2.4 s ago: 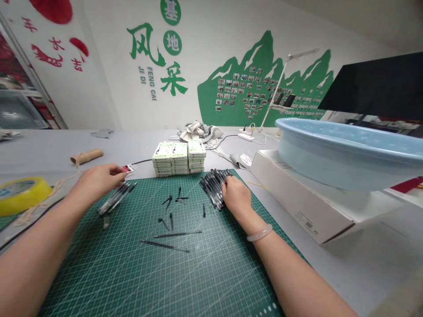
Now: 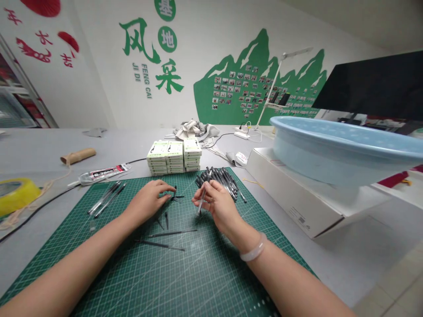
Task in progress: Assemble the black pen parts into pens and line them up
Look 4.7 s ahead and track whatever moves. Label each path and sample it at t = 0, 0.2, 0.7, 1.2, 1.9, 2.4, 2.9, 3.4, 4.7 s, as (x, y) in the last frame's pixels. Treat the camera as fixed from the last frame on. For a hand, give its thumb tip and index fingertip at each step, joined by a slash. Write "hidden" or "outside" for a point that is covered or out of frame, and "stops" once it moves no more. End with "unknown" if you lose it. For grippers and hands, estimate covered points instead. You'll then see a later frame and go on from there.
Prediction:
clear pen with black grip: (202, 199) (203, 203) (199, 192) (196, 195) (190, 201) (203, 191) (204, 193) (199, 198) (203, 196)
clear pen cap: hidden hidden hidden (161, 212) (177, 202) (188, 201) (188, 201) (182, 207) (185, 205)
left hand: (172, 194)/(176, 191) (176, 200)/(180, 198) (169, 199)/(171, 200) (163, 211)/(166, 212) (176, 203)/(175, 202) (166, 196)/(167, 196) (173, 197)/(173, 196) (182, 200)/(182, 197) (184, 194)/(181, 189)
right hand: (205, 181)/(205, 190) (203, 183)/(203, 191) (193, 195)/(197, 198) (190, 199)/(195, 202) (182, 208)/(181, 205) (188, 202)/(194, 200) (190, 204)/(194, 201) (183, 209)/(188, 205) (185, 205)/(192, 204)

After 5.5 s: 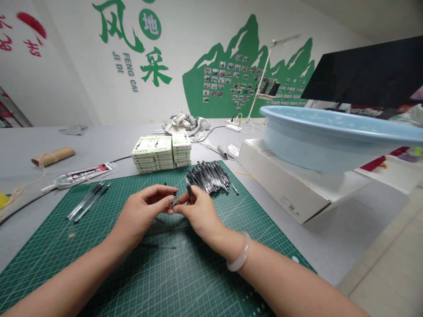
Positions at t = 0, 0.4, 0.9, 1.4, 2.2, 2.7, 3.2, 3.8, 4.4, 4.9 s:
clear pen with black grip: (191, 194) (190, 194) (186, 198) (183, 200) (184, 199) (185, 197) (192, 191) stops
left hand: (178, 197)/(178, 191) (176, 196)/(177, 193) (173, 196)/(176, 195) (175, 196)/(175, 199) (175, 197)/(174, 202) (174, 196)/(173, 200) (174, 196)/(174, 192) (173, 198)/(174, 193) (170, 196)/(171, 190) (170, 196)/(170, 190)
right hand: (173, 208)/(181, 203) (172, 209)/(180, 205) (166, 210)/(177, 195) (169, 211)/(167, 196) (167, 211)/(171, 196) (166, 210)/(174, 191) (169, 205)/(179, 200) (170, 206)/(180, 202) (173, 201)/(175, 200) (171, 202)/(176, 198)

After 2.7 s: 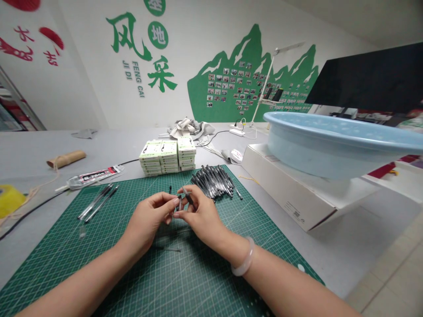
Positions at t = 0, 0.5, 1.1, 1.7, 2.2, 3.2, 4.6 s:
clear pen with black grip: (191, 201) (198, 194) (199, 194) (196, 195) (198, 195) (202, 192) (178, 201)
clear pen cap: hidden (178, 204) (177, 206) (177, 205) (176, 205) (179, 207) (169, 195)
left hand: (180, 199)/(179, 203) (181, 199)/(181, 195) (180, 201)/(181, 196) (177, 199)/(177, 193) (177, 199)/(176, 193) (179, 204)/(181, 198) (168, 193)/(167, 189)
right hand: (173, 213)/(180, 194) (176, 208)/(185, 203) (177, 208)/(186, 205) (180, 203)/(181, 203) (178, 205)/(182, 201) (179, 205)/(187, 203) (180, 205)/(173, 215)

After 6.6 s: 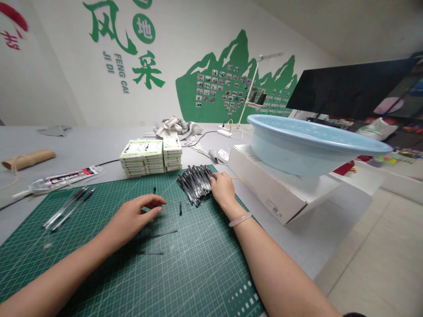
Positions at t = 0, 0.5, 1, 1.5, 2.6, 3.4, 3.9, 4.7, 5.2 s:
black pen clip: (180, 208) (181, 207) (181, 207) (182, 206) (167, 192) (166, 189) (158, 190) (167, 192) (169, 195)
clear pen cap: hidden hidden (173, 196) (175, 191) (173, 190) (178, 186) (163, 208) (170, 195) (168, 199)
left hand: (164, 208)/(166, 206) (192, 208)/(190, 203) (174, 206)/(173, 198) (176, 210)/(182, 202) (167, 195)/(167, 191) (167, 191)/(167, 188) (158, 188)/(159, 183) (166, 192)/(167, 187) (168, 194)/(169, 189)
right hand: (213, 178)/(211, 176) (210, 175)/(206, 173) (170, 203)/(172, 201) (176, 194)/(175, 190) (175, 191)/(172, 189) (179, 189)/(177, 188) (161, 215)/(155, 210) (168, 198)/(171, 196) (166, 199)/(169, 199)

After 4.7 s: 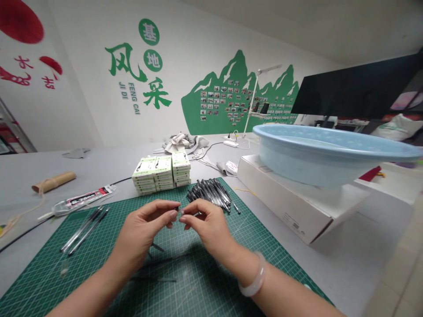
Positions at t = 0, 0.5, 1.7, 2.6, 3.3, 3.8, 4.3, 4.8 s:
clear pen with black grip: (83, 229) (83, 229) (83, 229) (119, 217) (169, 235) (172, 235) (175, 223) (173, 218)
black pen clip: (178, 211) (180, 214) (176, 224) (186, 213) (187, 211) hidden hidden hidden
left hand: (178, 212)/(178, 206) (179, 213)/(180, 208) (161, 206)/(164, 198) (131, 208)/(123, 213) (179, 223)/(176, 229) (181, 223)/(180, 227) (176, 213)/(176, 214) (170, 205)/(167, 197)
right hand: (179, 218)/(182, 216) (177, 219)/(181, 219) (173, 228)/(179, 225) (188, 209)/(186, 203) (191, 205)/(191, 203) (189, 207)/(190, 203) (179, 221)/(180, 216) (167, 239)/(174, 236)

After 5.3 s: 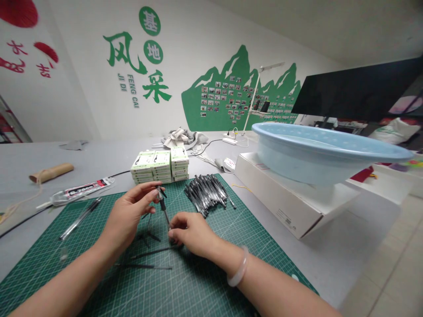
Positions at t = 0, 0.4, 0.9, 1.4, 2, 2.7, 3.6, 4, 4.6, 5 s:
clear pen with black grip: (165, 211) (174, 210) (174, 214) (176, 215) (179, 218) (179, 218) (181, 220) (185, 221) (194, 212) (194, 212)
clear pen cap: (161, 189) (162, 194) (165, 196) (166, 198) (170, 199) (171, 199) (171, 201) hidden hidden hidden
left hand: (158, 191)/(160, 184) (160, 193)/(163, 187) (164, 196)/(165, 190) (166, 200)/(167, 193) (170, 201)/(168, 198) (171, 199)/(167, 195) (171, 200)/(170, 198) (181, 198)/(176, 197) (187, 197)/(186, 195) (184, 193)/(182, 195)
right hand: (169, 235)/(170, 233) (173, 216)/(173, 221) (171, 217)/(173, 215) (174, 221)/(168, 198) (177, 211)/(173, 201) (177, 210)/(173, 200) (176, 210)/(173, 203) (180, 206)/(189, 204) (205, 193)/(204, 188) (205, 195)/(203, 189)

